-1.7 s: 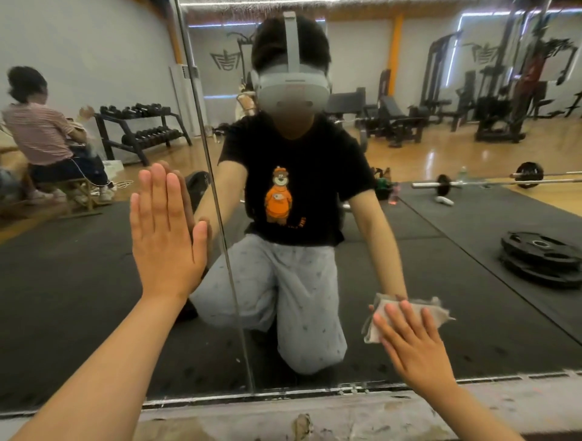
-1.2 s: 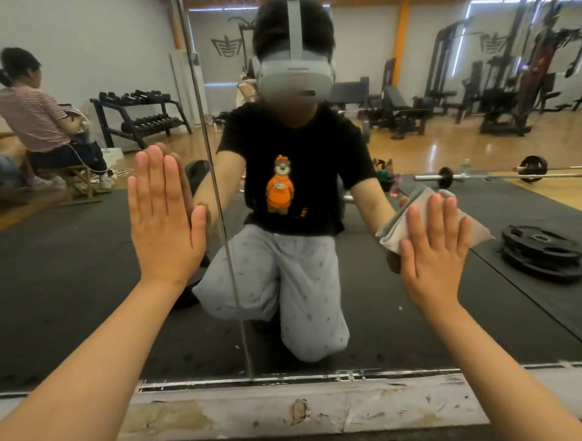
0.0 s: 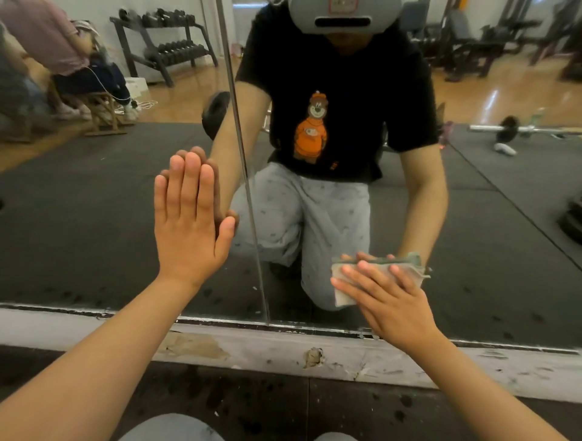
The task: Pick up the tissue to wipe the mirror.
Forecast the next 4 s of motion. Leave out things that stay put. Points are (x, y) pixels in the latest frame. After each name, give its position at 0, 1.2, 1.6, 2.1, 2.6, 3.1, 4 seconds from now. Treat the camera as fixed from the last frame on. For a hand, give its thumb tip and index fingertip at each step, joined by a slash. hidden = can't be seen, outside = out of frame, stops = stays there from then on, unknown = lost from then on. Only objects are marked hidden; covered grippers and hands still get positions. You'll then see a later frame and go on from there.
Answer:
folded white tissue: (376, 283) (408, 319) (315, 284) (445, 327) (464, 331) (522, 257) hidden
left hand: (229, 209)/(201, 162) (232, 212)/(203, 163) (236, 212)/(197, 158) (402, 205)/(452, 157) (438, 160)/(493, 105) (435, 160)/(495, 102) unknown
right hand: (363, 291)/(336, 269) (396, 325)/(379, 301) (298, 297)/(284, 268) (443, 335)/(416, 313) (458, 338)/(432, 316) (490, 264)/(479, 234) unknown

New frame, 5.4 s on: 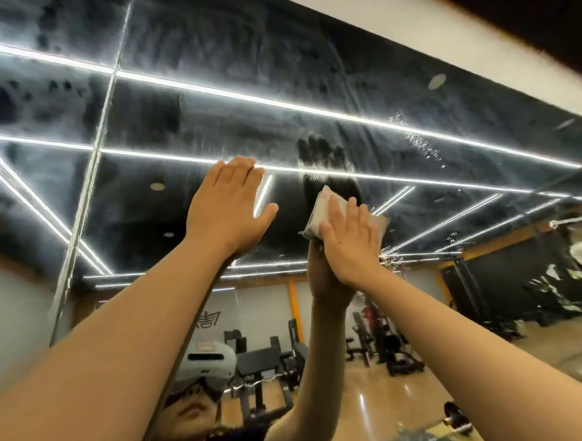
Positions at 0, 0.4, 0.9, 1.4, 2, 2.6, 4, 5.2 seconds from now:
folded white tissue: (346, 222) (331, 176) (313, 106) (299, 56) (288, 11) (291, 11) (317, 27) (362, 51)
left hand: (276, 201)/(261, 162) (274, 206)/(256, 183) (277, 63)/(259, 35) (272, 37)/(258, 25) (273, 48)/(257, 32) (295, 25)/(278, 13) (304, 31)/(288, 15) (311, 46)/(294, 30)
right hand: (323, 222)/(331, 191) (315, 180)/(314, 156) (298, 112)/(296, 93) (286, 56)/(283, 45) (276, 9)/outside (280, 7)/outside (304, 22)/(302, 11) (352, 50)/(348, 39)

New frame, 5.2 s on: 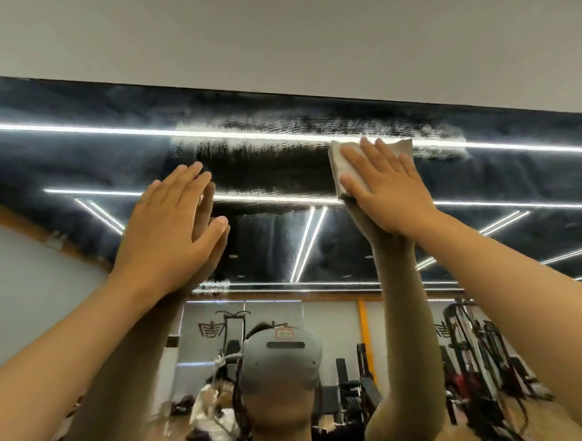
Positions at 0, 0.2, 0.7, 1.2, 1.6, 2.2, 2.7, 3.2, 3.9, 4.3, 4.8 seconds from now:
folded white tissue: (373, 168) (418, 158) (450, 251) (407, 194) (378, 244) (335, 174) (280, 320) (266, 179) (239, 177) (183, 248) (285, 348)
left hand: (224, 217)/(206, 172) (223, 219)/(209, 174) (227, 215)/(207, 178) (224, 217)/(208, 177) (225, 217)/(210, 176) (226, 216)/(210, 177) (207, 203)/(207, 172) (125, 285)/(131, 245) (118, 288)/(117, 248) (106, 287)/(119, 251) (194, 435)/(181, 368)
right hand: (346, 174)/(344, 143) (390, 159)/(390, 132) (420, 261)/(415, 221) (377, 193)/(381, 162) (345, 256)/(345, 214) (305, 179)/(306, 148) (253, 346)/(241, 293) (236, 183)/(237, 152) (209, 181)/(213, 150) (141, 270)/(148, 225) (248, 378)/(248, 320)

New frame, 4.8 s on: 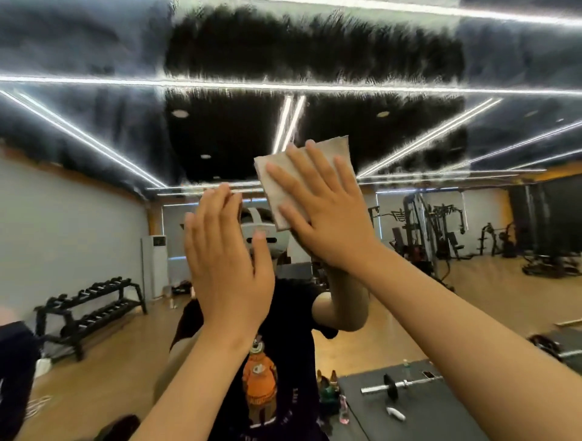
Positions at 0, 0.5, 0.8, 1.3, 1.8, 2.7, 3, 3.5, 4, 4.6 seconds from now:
folded white tissue: (307, 182) (469, 183) (330, 220) (415, 226) (458, 325) (404, 370) (393, 302) (333, 289) (331, 264) (237, 316)
left hand: (257, 230)/(235, 195) (272, 249)/(253, 216) (261, 245)/(240, 211) (253, 250)/(243, 221) (254, 250)/(243, 222) (267, 319)/(253, 277) (248, 339)/(226, 296) (240, 338)/(213, 300) (185, 333)/(165, 286) (145, 337)/(119, 292)
right hand: (283, 202)/(275, 166) (442, 190)/(447, 155) (302, 236)/(298, 195) (396, 246)/(384, 209) (432, 341)/(429, 299) (380, 393)/(367, 350) (369, 322)/(357, 281) (307, 307)/(300, 265) (304, 287)/(296, 245) (211, 347)/(205, 299)

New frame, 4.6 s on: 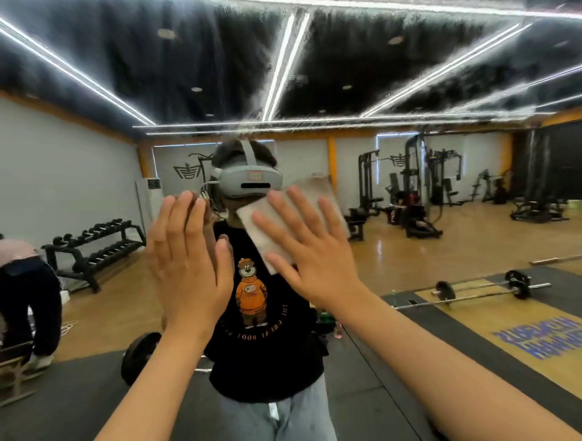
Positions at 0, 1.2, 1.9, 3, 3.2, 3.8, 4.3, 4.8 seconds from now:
folded white tissue: (292, 223) (432, 267) (337, 293) (437, 293) (493, 275) (462, 240) (494, 354) (504, 212)
left hand: (218, 236)/(189, 197) (270, 283)/(258, 240) (279, 287)/(265, 250) (327, 300)/(313, 270) stops
right hand: (271, 248)/(262, 208) (409, 273)/(418, 239) (316, 318)/(311, 284) (417, 310)/(417, 278) (469, 287)/(470, 256) (436, 252)/(445, 217) (467, 361)/(483, 331) (480, 217)/(494, 189)

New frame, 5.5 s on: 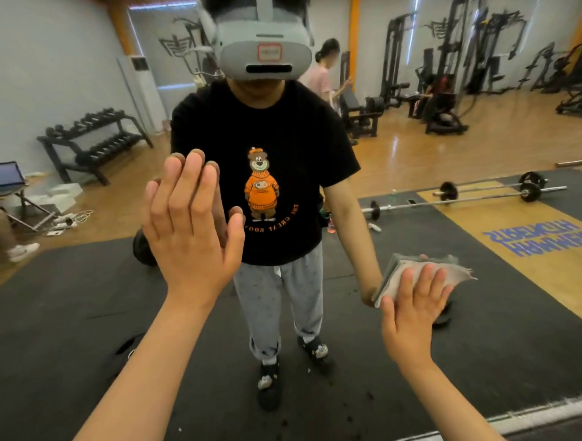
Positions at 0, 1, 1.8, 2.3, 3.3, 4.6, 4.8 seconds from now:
folded white tissue: (420, 281) (342, 314) (300, 327) (219, 198) (133, 185) (336, 314) (398, 298)
left hand: (227, 203)/(199, 163) (181, 262)/(153, 225) (180, 262)/(156, 224) (155, 282)/(122, 240) (103, 301)/(54, 270) (220, 326)/(186, 300) (218, 324)/(183, 301)
right hand: (388, 289)/(413, 261) (314, 320)/(332, 293) (271, 335)/(281, 308) (178, 219)/(183, 166) (116, 217)/(84, 168) (326, 327)/(302, 315) (383, 312)/(361, 297)

